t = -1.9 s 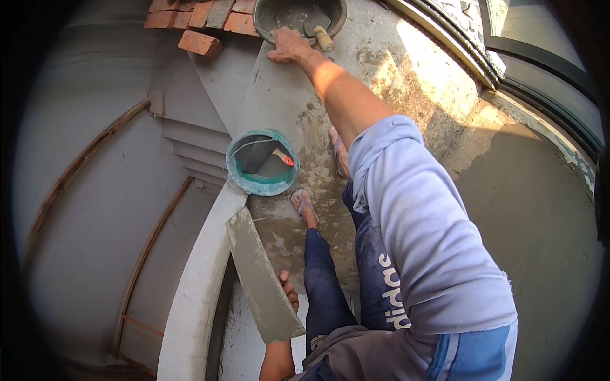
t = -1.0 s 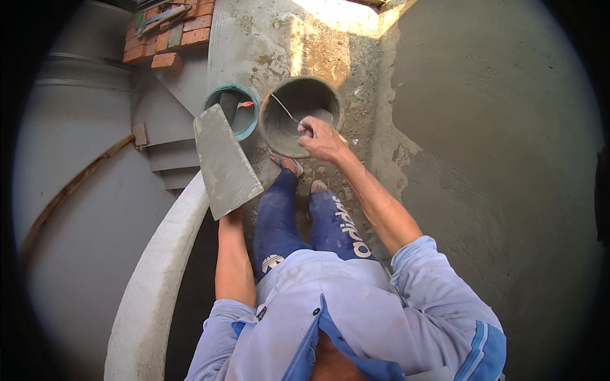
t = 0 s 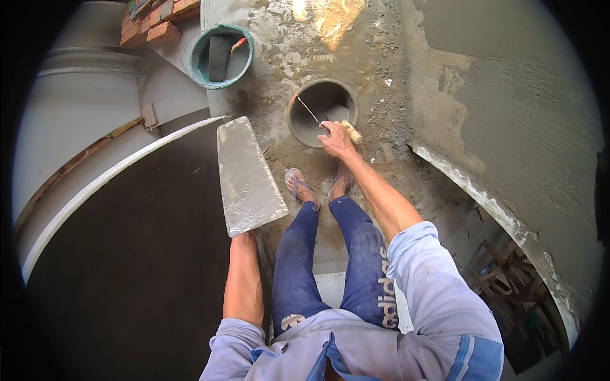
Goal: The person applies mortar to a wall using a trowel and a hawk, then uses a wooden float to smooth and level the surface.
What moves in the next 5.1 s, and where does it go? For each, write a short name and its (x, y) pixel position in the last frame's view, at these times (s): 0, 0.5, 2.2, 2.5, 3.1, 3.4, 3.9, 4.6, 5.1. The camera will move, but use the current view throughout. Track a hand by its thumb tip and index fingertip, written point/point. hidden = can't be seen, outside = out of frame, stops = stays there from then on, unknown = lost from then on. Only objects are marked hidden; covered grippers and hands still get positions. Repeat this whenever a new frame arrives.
large flat plastering float: (248, 179) (277, 114) (327, 62) (330, 62) (327, 62) (285, 48) (240, 71) (291, 90) (286, 92)
dark mortar bucket: (322, 113) (321, 109) (327, 108) (325, 106) (322, 110) (308, 91) stops
wooden-handled trowel: (346, 127) (337, 118) (351, 95) (352, 95) (342, 108) (323, 103) (314, 89) (302, 93) (294, 91)
left hand: (232, 185)/(241, 175) (266, 125)/(272, 121) (323, 65)/(322, 64) (322, 68)/(322, 62) (323, 60)/(323, 64) (282, 51)/(286, 47) (231, 80)/(238, 69) (276, 87)/(290, 78) (274, 103)/(286, 96)
right hand: (321, 136)/(322, 126) (336, 134)/(342, 123) (361, 103)/(352, 91) (362, 105)/(354, 91) (351, 119)/(344, 104) (340, 116)/(334, 100) (339, 104)/(333, 87) (339, 113)/(328, 89) (328, 113)/(317, 104)

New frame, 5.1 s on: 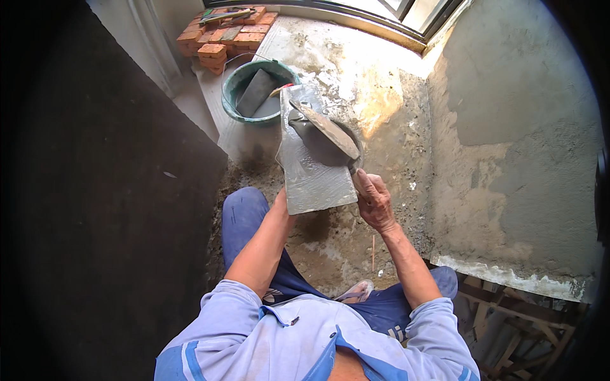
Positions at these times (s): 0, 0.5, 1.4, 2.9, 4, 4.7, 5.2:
large flat plastering float: (311, 162) (308, 150) (435, 211) (479, 202) (290, 117) (326, 128) (368, 145)
dark mortar bucket: (349, 136) (349, 136) (349, 136) (349, 136) (349, 136) (349, 136) (348, 191)
wooden-handled trowel: (338, 143) (353, 186) (348, 183) (348, 183) (334, 178) (369, 167) (381, 180)
left hand: (294, 169)/(308, 168) (296, 167)/(309, 169) (434, 206)/(438, 210) (479, 182)/(476, 194) (286, 106)/(293, 112) (315, 113)/(323, 119) (363, 128)/(368, 142)
right hand: (362, 192)/(359, 170) (342, 208)/(349, 182) (395, 314)/(405, 296) (397, 304)/(404, 290) (334, 187)/(347, 180) (385, 181)/(385, 172) (399, 189)/(387, 180)

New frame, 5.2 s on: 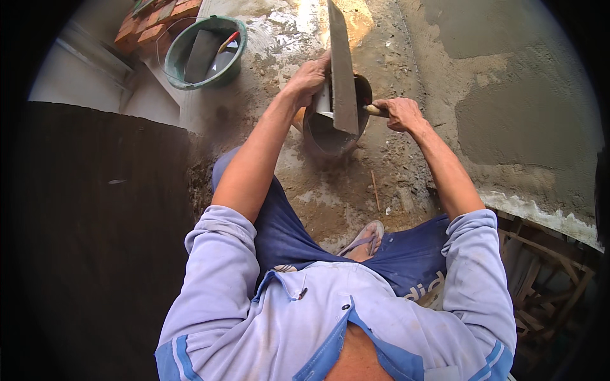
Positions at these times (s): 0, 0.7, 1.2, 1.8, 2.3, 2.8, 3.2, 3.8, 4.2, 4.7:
large flat plastering float: (343, 71) (309, 65) (235, 69) (259, 86) (279, 95) (270, 94) (268, 70) (419, 81) (448, 82) hidden
dark mortar bucket: (332, 129) (323, 118) (246, 104) stops
wooden-handled trowel: (369, 110) (342, 133) (319, 103) (317, 67) (297, 64) (294, 69) (307, 131) (304, 117) stops
left hand: (332, 52)/(343, 69) (304, 60)/(308, 58) (221, 75)/(230, 69) (243, 80)/(257, 73) (259, 91)/(279, 83) (257, 109)/(272, 100) (258, 102)/(275, 89) (415, 77)/(422, 82) (445, 69)/(446, 78) unknown
right hand: (392, 116)/(376, 108) (365, 148)/(346, 133) (360, 128)/(338, 107) (399, 94)/(361, 61) (365, 96)/(336, 72) (322, 134)/(313, 117) (296, 138)/(309, 136) (420, 264)/(428, 249) (431, 268)/(436, 257) (432, 246)/(438, 233)

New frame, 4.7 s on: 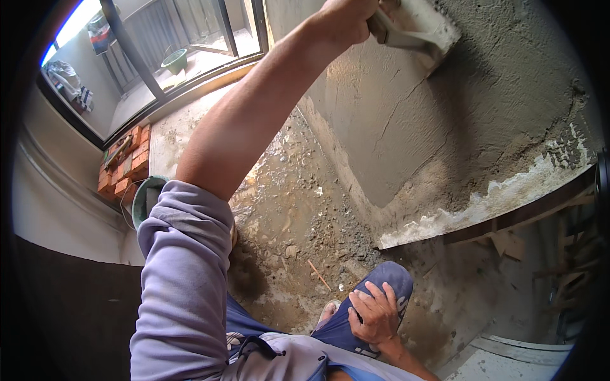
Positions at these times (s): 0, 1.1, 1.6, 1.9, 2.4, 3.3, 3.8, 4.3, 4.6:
large flat plastering float: (419, 24) (453, 6) (348, 175) (429, 113) (184, 133) (194, 206) (225, 190) (236, 191) (228, 193)
dark mortar bucket: (234, 234) (234, 234) (234, 234) (234, 234) (234, 234) (234, 234) (210, 242) (215, 245) (216, 246)
wooden-handled trowel: (221, 242) (221, 242) (221, 242) (221, 242) (221, 242) (233, 218) (264, 224) (277, 238) (270, 247)
left hand: (387, 3)/(383, 7) outside (340, 158)/(349, 171) (415, 99)/(420, 120) (193, 148)/(196, 136) (185, 203)/(194, 199) (206, 184)/(223, 193) (217, 186)/(233, 196) (209, 188)/(226, 196)
right hand: (354, 310)/(354, 296) (361, 313)/(362, 299) (363, 319)/(365, 307) (363, 319)/(366, 306) (295, 277)/(297, 269) (257, 225)/(247, 217) (281, 228)/(269, 224) (292, 246)/(279, 234) (284, 257)/(272, 242)

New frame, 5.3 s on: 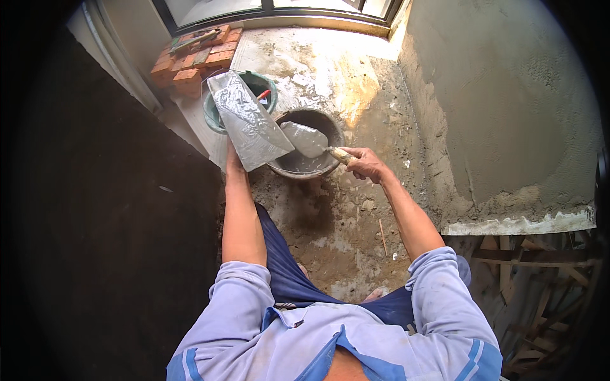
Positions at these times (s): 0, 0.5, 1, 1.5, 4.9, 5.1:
large flat plastering float: (248, 122) (280, 133) (296, 142) (296, 144) (456, 213) (501, 206)
wooden-handled trowel: (322, 147) (330, 126) (314, 123) (309, 121) (315, 166) (315, 166)
left hand: (234, 123)/(248, 119) (264, 138)/(281, 129) (275, 134)/(299, 129) (274, 140)/(296, 136) (457, 193)/(455, 205) (500, 194)/(496, 208)
right hand: (350, 169)/(338, 150) (375, 147)/(359, 126) (356, 152)/(339, 127) (330, 175)/(326, 151) (425, 321)/(428, 305) (424, 356)/(429, 333)

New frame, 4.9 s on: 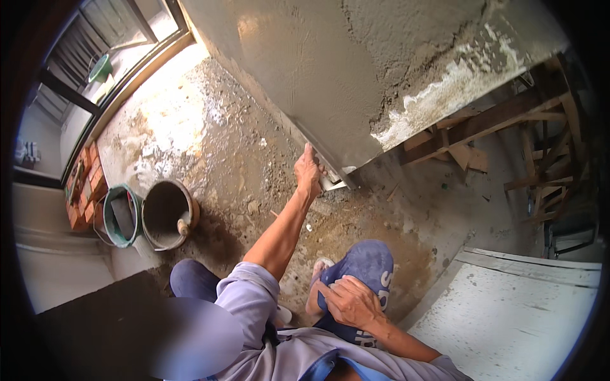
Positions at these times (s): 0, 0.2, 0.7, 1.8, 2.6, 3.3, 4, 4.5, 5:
large flat plastering float: (324, 160) (344, 134) hidden (284, 134) outside outside (562, 126) (375, 127) hidden
left hand: (309, 143)/(320, 153) (328, 126)/(341, 140) (521, 3)/(501, 26) (267, 132)/(289, 141) outside/(398, 23) outside/(326, 41) (528, 116)/(509, 142) (349, 111)/(376, 144) unknown
right hand: (332, 300)/(323, 286) (342, 337)/(323, 320) outside (435, 350)/(426, 338) (438, 341)/(429, 318) (474, 329)/(465, 308) (504, 313)/(494, 295) (494, 327)/(484, 311) (487, 271)/(477, 251)

